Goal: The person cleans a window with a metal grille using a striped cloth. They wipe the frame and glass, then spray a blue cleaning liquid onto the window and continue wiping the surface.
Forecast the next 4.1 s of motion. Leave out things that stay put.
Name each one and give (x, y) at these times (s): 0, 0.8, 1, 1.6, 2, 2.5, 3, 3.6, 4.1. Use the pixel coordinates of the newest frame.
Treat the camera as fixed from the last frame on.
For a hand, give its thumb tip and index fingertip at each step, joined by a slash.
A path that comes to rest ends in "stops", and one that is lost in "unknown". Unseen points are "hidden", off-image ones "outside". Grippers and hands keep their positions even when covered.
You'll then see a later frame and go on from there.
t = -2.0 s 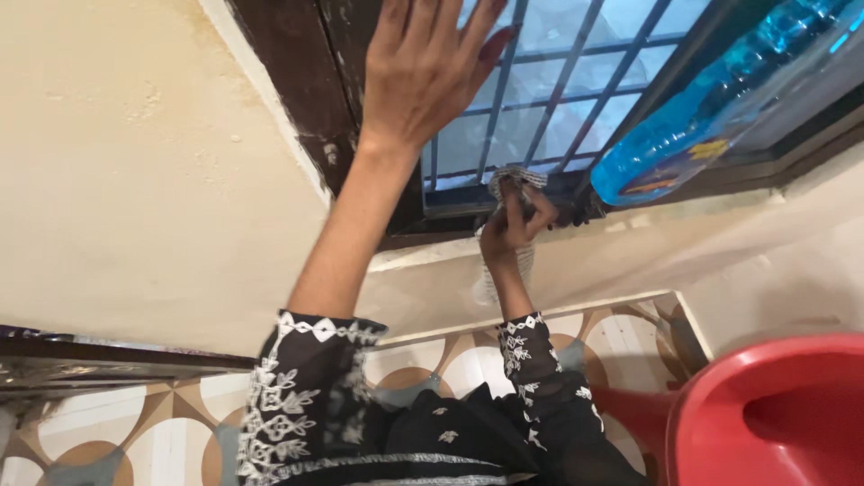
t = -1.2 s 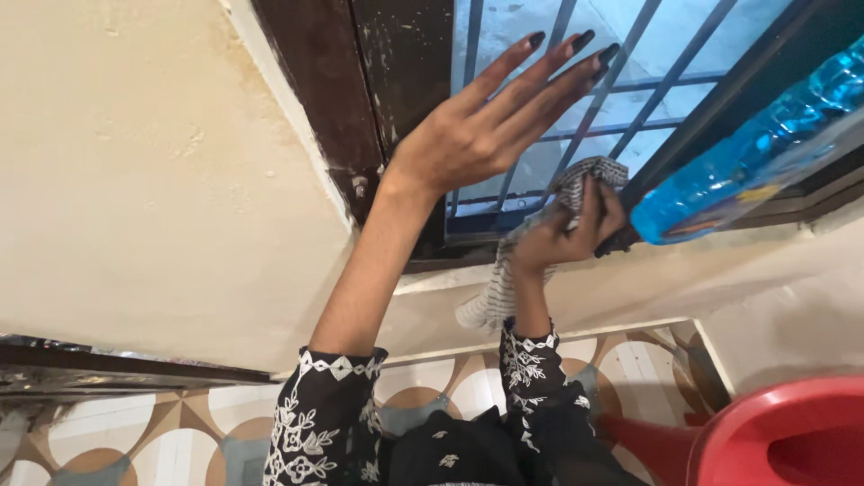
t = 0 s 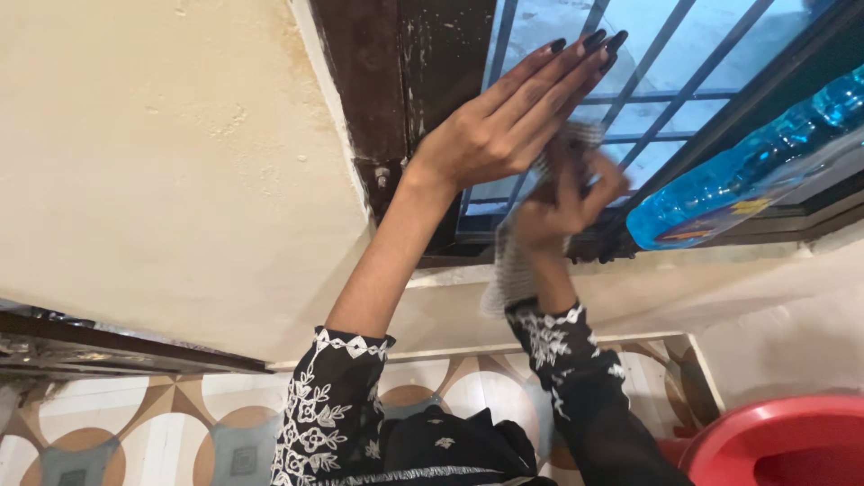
grey striped cloth: (540, 203) (533, 215) (558, 182) (604, 143) (562, 178) (562, 185) (593, 150) (561, 189) (532, 141)
left hand: (544, 104)/(579, 69) (544, 104)/(577, 66) (543, 98)/(573, 59) (534, 86)/(576, 40) (536, 85)/(572, 41) (540, 87)/(575, 46) (560, 119)/(588, 69) (573, 93)/(614, 40) unknown
right hand: (558, 173)/(564, 133) (556, 184)/(557, 156) (581, 155)/(593, 129) (625, 142)/(649, 88) (587, 158)/(592, 129) (585, 167)/(585, 132) (617, 124)/(638, 102) (592, 136)/(660, 54) (568, 35)/outside

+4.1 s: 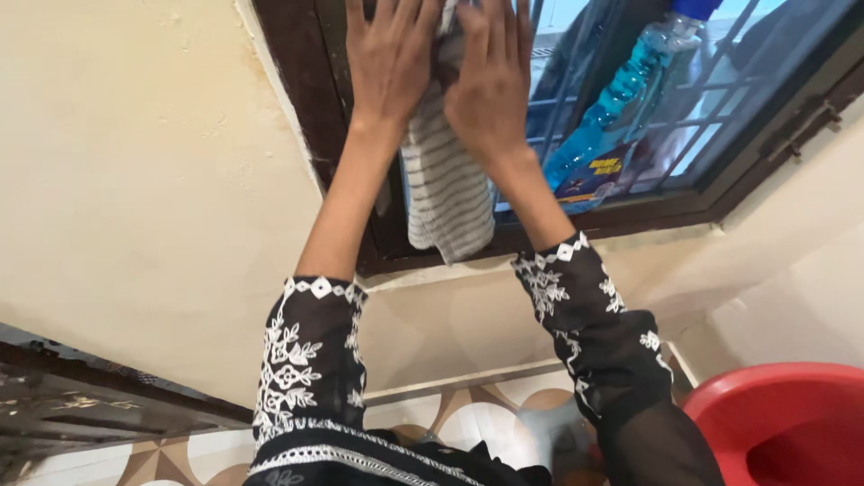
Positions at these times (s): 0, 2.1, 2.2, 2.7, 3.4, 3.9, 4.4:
grey striped cloth: (445, 142) (457, 137) (455, 174) (454, 217) (452, 164) (461, 236) (460, 124)
right hand: (456, 68)/(465, 12) (482, 108)/(478, 82) (480, 155)/(472, 133) (474, 197)/(463, 180) (476, 149)/(465, 131) (479, 226)/(470, 217) unknown

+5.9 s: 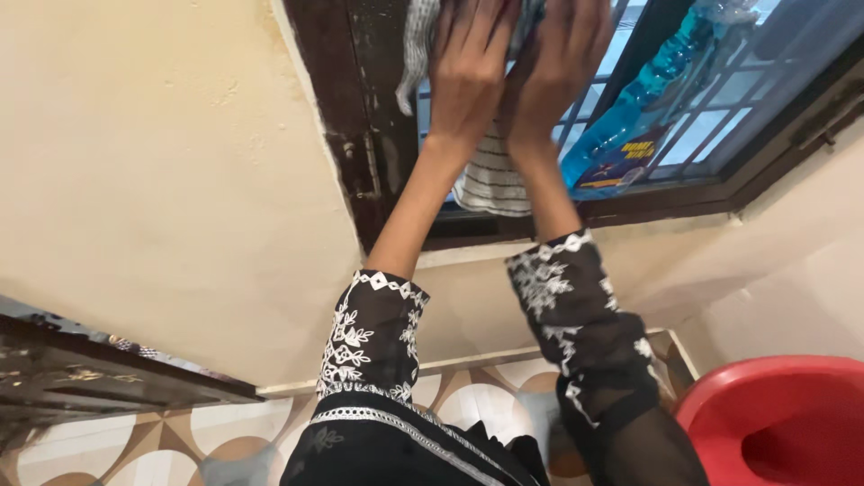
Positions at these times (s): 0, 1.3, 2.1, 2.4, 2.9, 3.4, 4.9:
grey striped cloth: (486, 94) (481, 225) (514, 148) (501, 200) (499, 237) (473, 96) (467, 120)
left hand: (497, 47)/(509, 3) (482, 248)/(487, 222) (512, 174)/(528, 143) (505, 216)/(518, 192) (503, 259)/(507, 236) (463, 121)/(465, 85) (463, 49)/(470, 14)
right hand: (535, 34)/outside (491, 243)/(500, 221) (511, 165)/(544, 140) (505, 216)/(531, 193) (511, 259)/(517, 236) (490, 119)/(489, 87) (519, 31)/(521, 9)

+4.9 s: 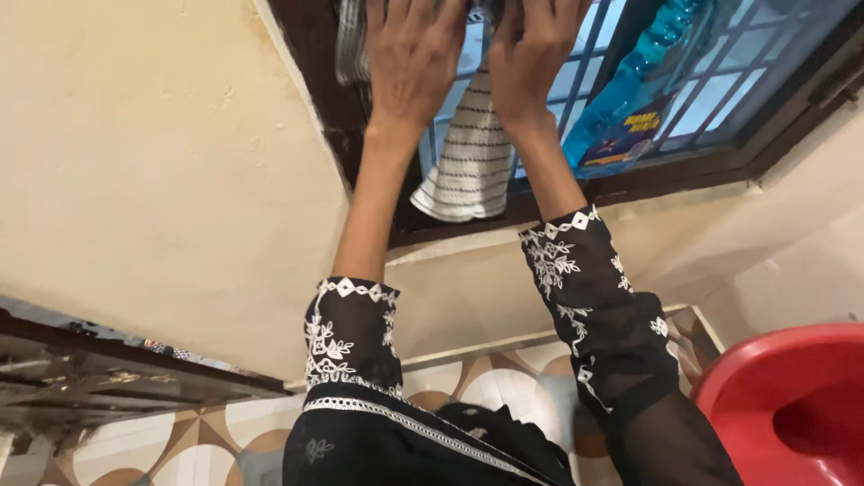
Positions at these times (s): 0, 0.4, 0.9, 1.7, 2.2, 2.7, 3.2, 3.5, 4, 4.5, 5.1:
grey striped cloth: (466, 94) (477, 184) (482, 227) (472, 63) (485, 209) (491, 177) (493, 25) (505, 123) (492, 196) (503, 24) (495, 187)
left hand: (457, 22)/outside (482, 198)/(478, 171) (479, 246)/(478, 221) (468, 70)/(456, 32) (484, 220)/(477, 192) (488, 192)/(474, 157) (501, 6)/outside (508, 140)/(497, 107) (487, 207)/(479, 180) outside (494, 201)/(488, 177)
right hand: outside (494, 183)/(493, 179) (490, 226)/(493, 222) (486, 71)/(489, 53) (490, 210)/(490, 196) (509, 192)/(496, 165) (503, 9)/outside (507, 135)/(522, 112) (486, 212)/(493, 184) outside (492, 206)/(503, 176)

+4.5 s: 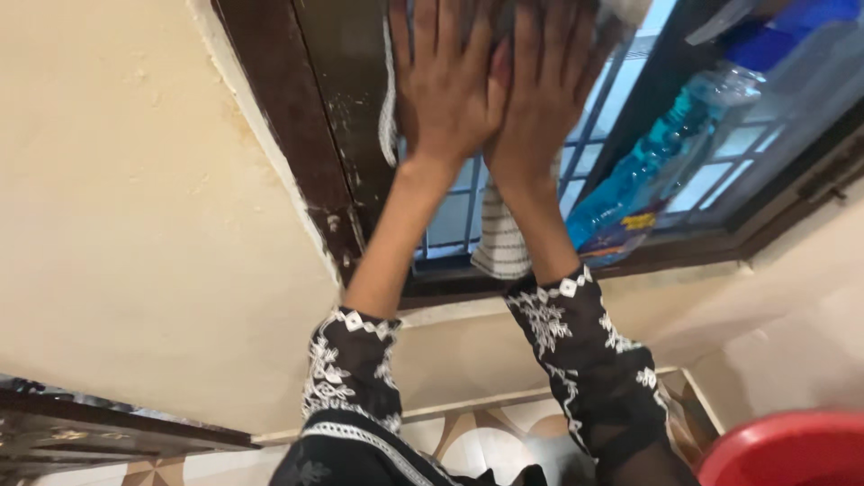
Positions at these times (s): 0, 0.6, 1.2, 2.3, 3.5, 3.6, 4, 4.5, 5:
grey striped cloth: (499, 88) (484, 237) (488, 149) (495, 153) (483, 151) (482, 151) (486, 207) (478, 236) (479, 146)
left hand: (503, 50)/outside (484, 252)/(478, 226) unknown
right hand: (498, 56)/(526, 3) (482, 255)/(493, 225) (488, 98)/(503, 56) (491, 173)/(512, 134) (484, 192)/(492, 157) (485, 181)/(490, 144) (485, 230)/(494, 198) (479, 257)/(482, 224) (482, 171)/(492, 131)

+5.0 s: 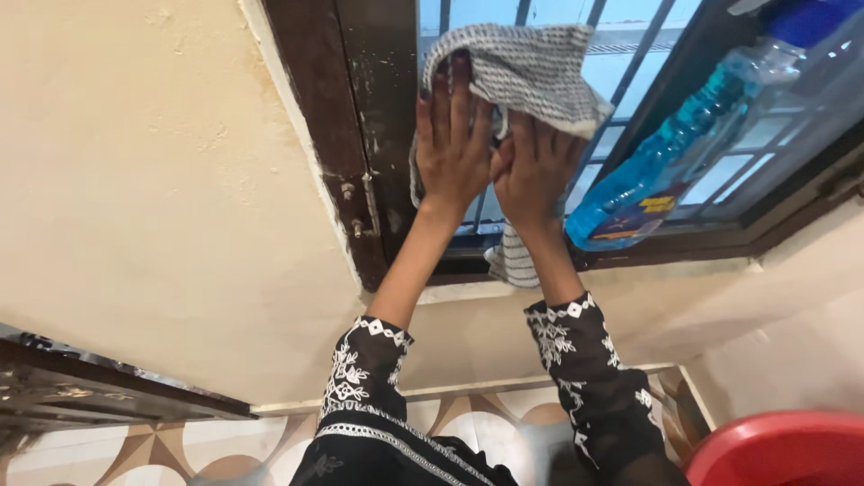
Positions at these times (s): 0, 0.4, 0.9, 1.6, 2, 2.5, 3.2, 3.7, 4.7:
grey striped cloth: (502, 111) (504, 213) (502, 168) (504, 203) (501, 212) (505, 151) (494, 201) (500, 108) (530, 95)
left hand: (511, 127)/(484, 79) (503, 222)/(484, 200) (510, 187)/(481, 145) (510, 218)/(491, 187) (506, 230)/(493, 196) unknown
right hand: (504, 139)/(518, 95) (501, 227)/(508, 203) (504, 193)/(514, 160) (507, 220)/(518, 195) (502, 231)/(516, 202) (520, 88)/(557, 44) (502, 221)/(516, 191) (499, 134)/(516, 94) (532, 94)/(554, 56)

